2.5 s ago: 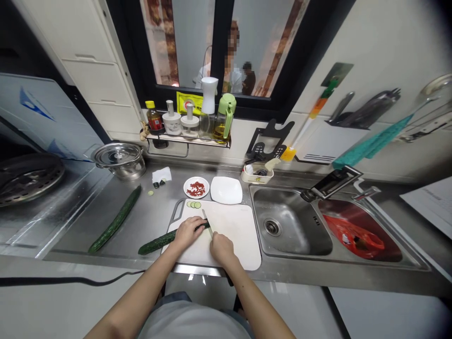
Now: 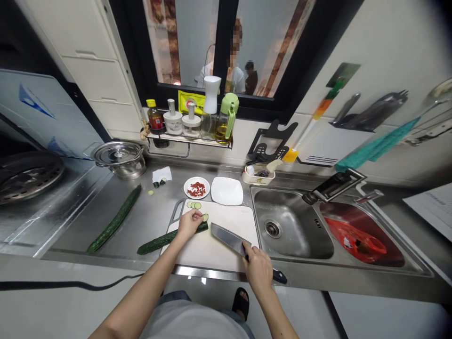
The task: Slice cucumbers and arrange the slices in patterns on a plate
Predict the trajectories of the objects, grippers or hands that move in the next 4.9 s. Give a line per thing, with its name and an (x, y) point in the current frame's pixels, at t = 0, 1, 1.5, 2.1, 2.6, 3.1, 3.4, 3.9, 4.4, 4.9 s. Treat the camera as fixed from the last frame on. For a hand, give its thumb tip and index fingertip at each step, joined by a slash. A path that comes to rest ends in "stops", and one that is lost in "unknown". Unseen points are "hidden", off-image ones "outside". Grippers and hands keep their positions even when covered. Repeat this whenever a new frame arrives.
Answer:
kitchen knife with black handle: (239, 246) (240, 245) (239, 244) (237, 241) (234, 240) (223, 239) (219, 237) (216, 237) stops
thin cucumber slice: (206, 218) (202, 206) stops
left hand: (202, 217)/(202, 217) (198, 205)/(199, 205) (188, 209)/(190, 206) (195, 235)/(197, 223) (194, 233)/(196, 223) (194, 234)/(198, 226) (198, 234)/(201, 223) (201, 230)/(206, 224) stops
right hand: (247, 256)/(244, 242) (247, 254)/(244, 242) (246, 254)/(244, 241) (242, 245)/(240, 242) (237, 245)/(235, 243) (226, 244)/(226, 247) (223, 243)/(222, 245) (220, 241)/(219, 245) (218, 241)/(217, 244) (220, 246)/(218, 246)

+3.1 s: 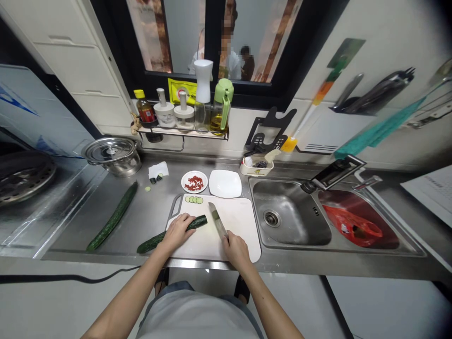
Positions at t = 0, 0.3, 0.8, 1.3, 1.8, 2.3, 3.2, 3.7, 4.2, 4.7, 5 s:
kitchen knife with black handle: (222, 232) (218, 230) (215, 229) (213, 229) (214, 231) (217, 238) (215, 238) (212, 232) (212, 234) (212, 232) (214, 238)
left hand: (194, 228)/(197, 220) (197, 228)/(200, 216) (200, 224)/(205, 217) stops
right hand: (226, 236)/(225, 239) (222, 235)/(221, 237) (219, 234)/(219, 237) (217, 234)/(216, 236) (219, 238)/(217, 239) (222, 246)/(220, 247) (221, 245)/(219, 245) (217, 238)/(215, 238) (218, 241)/(216, 241) (217, 240)/(215, 239) (219, 246)/(217, 245)

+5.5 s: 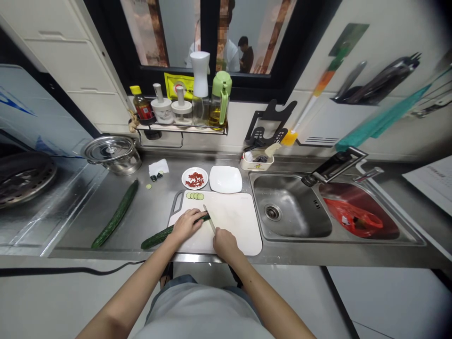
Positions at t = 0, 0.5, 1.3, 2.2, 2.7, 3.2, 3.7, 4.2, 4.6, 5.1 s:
kitchen knife with black handle: (213, 228) (215, 231) (211, 222) (215, 230) (211, 222) (212, 222) (216, 233) (221, 240) (226, 230) (230, 230)
right hand: (219, 235)/(216, 235) (220, 238)/(218, 238) (217, 230)/(215, 230) (221, 240)/(219, 239) (217, 229)/(214, 228) (218, 230)/(215, 229) (223, 242)/(220, 240) (228, 247)/(224, 247) (234, 238)/(231, 235) (238, 237)/(235, 224)

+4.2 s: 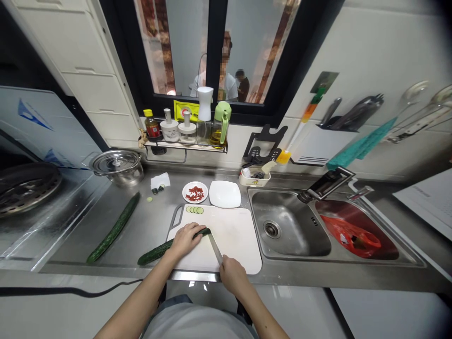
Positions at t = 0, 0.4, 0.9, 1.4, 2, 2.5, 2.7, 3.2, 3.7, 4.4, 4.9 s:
kitchen knife with black handle: (219, 256) (225, 246) (228, 245) (231, 246) (239, 245) (238, 245) (238, 246) (237, 245) (236, 242) (232, 239) (226, 235)
thin cucumber slice: hidden (216, 231) (211, 230) (211, 232) (203, 217) (203, 212) stops
left hand: (201, 234)/(206, 226) (201, 234)/(204, 226) (201, 227)/(203, 220) (210, 233)/(210, 229) (201, 218)/(200, 218) (201, 212)/(200, 211) (199, 210)/(201, 209) (204, 211)/(201, 210) (202, 211)/(199, 207) (196, 235)/(196, 234) (201, 236)/(203, 229)
right hand: (226, 263)/(223, 264) (232, 254)/(230, 251) (237, 253)/(234, 239) (238, 255)/(235, 239) (246, 256)/(245, 243) (245, 256)/(243, 243) (245, 256)/(244, 244) (244, 254)/(242, 243) (243, 252)/(241, 240) (236, 243)/(235, 239) (230, 242)/(228, 245)

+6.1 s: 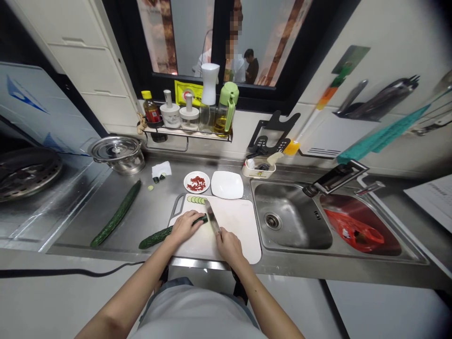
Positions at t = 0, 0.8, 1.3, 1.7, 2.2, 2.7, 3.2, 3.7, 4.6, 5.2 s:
kitchen knife with black handle: (215, 227) (213, 227) (215, 232) (217, 238) (216, 236) stops
right hand: (219, 232)/(219, 235) (217, 232)/(216, 233) (220, 239)/(218, 238) (222, 244)/(220, 244) (222, 244)/(220, 244) (220, 242)/(218, 241) (221, 244)/(218, 243) (220, 243)/(217, 242) (220, 245)/(218, 244) (219, 241)/(217, 241)

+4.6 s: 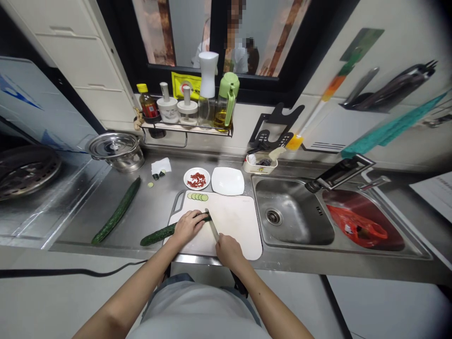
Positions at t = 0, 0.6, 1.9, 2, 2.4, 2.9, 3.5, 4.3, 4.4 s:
kitchen knife with black handle: (215, 234) (215, 231) (214, 232) (215, 235) (212, 227) (213, 228) (218, 240) (223, 248) (223, 248)
right hand: (221, 242)/(219, 241) (220, 238)/(218, 238) (220, 241)/(217, 239) (220, 244)/(219, 242) (217, 234)/(215, 233) (218, 237)/(216, 235) (224, 249)/(221, 248) (230, 259)/(226, 257) (231, 259)/(227, 258)

